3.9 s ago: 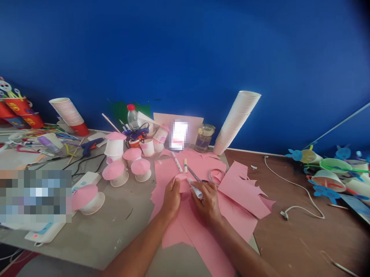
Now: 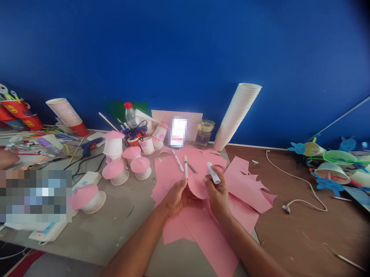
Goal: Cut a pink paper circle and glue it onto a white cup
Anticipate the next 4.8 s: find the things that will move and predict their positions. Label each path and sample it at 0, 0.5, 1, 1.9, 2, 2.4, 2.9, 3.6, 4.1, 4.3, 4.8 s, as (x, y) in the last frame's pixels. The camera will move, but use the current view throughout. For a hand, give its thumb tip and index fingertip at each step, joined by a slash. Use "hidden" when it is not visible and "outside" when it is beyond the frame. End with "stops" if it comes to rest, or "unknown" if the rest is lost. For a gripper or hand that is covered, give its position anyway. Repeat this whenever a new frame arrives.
pink paper circle: (198, 186) (196, 189) (192, 186) (182, 182) (183, 183) (185, 184) (183, 182) (183, 182) (183, 181) (183, 182) (187, 185)
white and blue glue stick: (213, 173) (214, 175) (208, 175) (193, 192) (193, 192) (197, 182) (193, 190) (198, 182) (196, 183) (196, 186) (202, 179)
left hand: (187, 176)/(200, 181) (200, 188)/(201, 181) (197, 187)/(198, 183) (186, 179)/(188, 181) unknown
right hand: (206, 178)/(210, 168) (206, 181)/(211, 171) (201, 184)/(204, 171) (191, 193)/(186, 185) (190, 193)/(185, 186) (197, 185)/(191, 180) (194, 191)/(185, 186) (199, 186)/(192, 183) (198, 186)/(191, 184) (197, 188)/(190, 185) (202, 184)/(194, 181)

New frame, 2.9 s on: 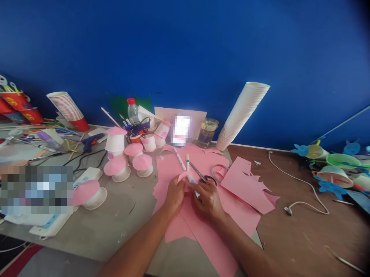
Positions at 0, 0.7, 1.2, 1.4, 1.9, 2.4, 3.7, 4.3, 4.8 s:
pink paper circle: (185, 181) (185, 181) (186, 180) (186, 181) (189, 184) (190, 185) (194, 192) (192, 183) (193, 181)
white and blue glue stick: (195, 189) (201, 181) (199, 182) (199, 185) (205, 178) (201, 179) (205, 176) (211, 183) (198, 190)
left hand: (188, 179)/(190, 178) (183, 178)/(186, 180) (184, 178)/(186, 180) (184, 178)/(185, 182) (186, 181)/(185, 187) (189, 182)/(190, 186) (195, 193)/(195, 191) (194, 191)/(194, 187) (196, 187)/(193, 187)
right hand: (197, 190)/(188, 185) (201, 185)/(195, 182) (201, 185)/(193, 182) (200, 187)/(193, 183) (205, 184)/(197, 180) (202, 185)/(195, 182) (204, 181)/(202, 170) (206, 185)/(204, 177) (198, 189)/(191, 186)

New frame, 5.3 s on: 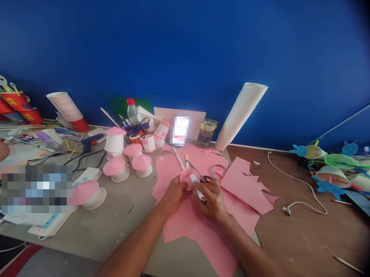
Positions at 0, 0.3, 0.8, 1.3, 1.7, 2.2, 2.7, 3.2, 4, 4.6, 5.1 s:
pink paper circle: (188, 179) (189, 178) (188, 180) (187, 179) (186, 176) (186, 176) (189, 177) (189, 181) (191, 187) (190, 185) (190, 184)
white and blue glue stick: (198, 189) (197, 188) (197, 186) (201, 187) (203, 182) (204, 175) (206, 177) (207, 177) (198, 185) (200, 188) (202, 183)
left hand: (192, 187)/(188, 181) (190, 178)/(190, 180) (188, 174)/(190, 178) (186, 173)/(188, 178) (185, 172)/(186, 177) (186, 171)/(188, 173) (188, 172)/(190, 174) (187, 174)/(188, 174) (192, 177)/(195, 180) (188, 176)/(190, 180) (189, 175)/(194, 179)
right hand: (197, 189)/(192, 185) (195, 190)/(190, 184) (194, 189)/(190, 182) (197, 190)/(194, 182) (199, 185)/(197, 179) (216, 173)/(205, 174) (223, 170)/(207, 179) (211, 178)/(205, 175) (195, 186)/(195, 187) (198, 190)/(194, 188) (199, 185)/(196, 182)

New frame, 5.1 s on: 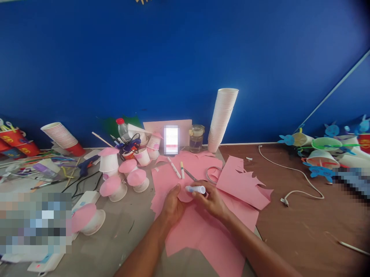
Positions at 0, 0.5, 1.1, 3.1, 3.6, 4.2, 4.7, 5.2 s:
white and blue glue stick: (195, 189) (194, 195) (197, 193) (207, 179) (197, 186) (199, 183) (205, 177) (201, 179)
right hand: (193, 191)/(190, 189) (194, 193)/(190, 197) (195, 192)/(193, 193) (205, 180)/(202, 175) (197, 185)/(193, 181) (199, 182)/(196, 178) (202, 183)/(201, 172) (198, 186)/(198, 173)

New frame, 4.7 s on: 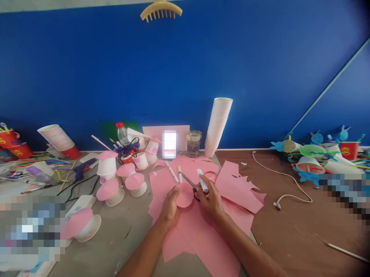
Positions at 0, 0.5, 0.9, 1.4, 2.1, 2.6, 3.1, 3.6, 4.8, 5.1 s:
pink paper circle: (184, 195) (186, 196) (190, 191) (186, 188) (163, 177) (160, 178) stops
white and blue glue stick: (202, 181) (198, 182) (203, 180) (203, 180) (197, 182) (193, 186) (194, 180) (187, 189) (179, 195) (180, 192)
right hand: (199, 187)/(198, 176) (195, 190)/(195, 177) (199, 186)/(200, 175) (200, 186)/(201, 173) (195, 191)/(194, 179) (191, 198)/(188, 184) (196, 192)/(189, 183) (193, 204)/(183, 192) (187, 208)/(175, 201) (187, 207)/(176, 197)

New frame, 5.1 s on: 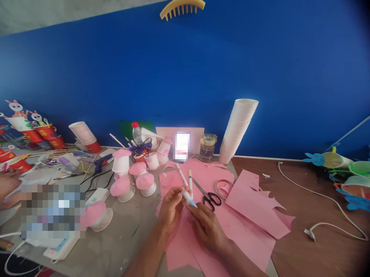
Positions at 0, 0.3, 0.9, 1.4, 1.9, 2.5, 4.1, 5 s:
white and blue glue stick: (190, 200) (192, 199) (191, 198) (199, 187) (186, 185) (178, 186) hidden (183, 181)
small clear glue cap: (184, 192) (188, 193) (187, 193) (196, 182) (187, 179) (178, 180) hidden (183, 178)
white paper cup: hidden hidden hidden hidden hidden (240, 112) (179, 193) hidden
left hand: (183, 194)/(183, 190) (188, 195)/(188, 190) (187, 200)/(186, 190) (182, 194)/(182, 192) (184, 195)/(187, 194) (185, 196)/(190, 200) (180, 192)/(179, 184) unknown
right hand: (196, 216)/(185, 205) (197, 214)/(187, 204) (196, 214)/(185, 202) (200, 204)/(191, 193) (191, 189)/(190, 179) (247, 111)/(244, 107) (203, 191)/(201, 203) (195, 204)/(188, 198)

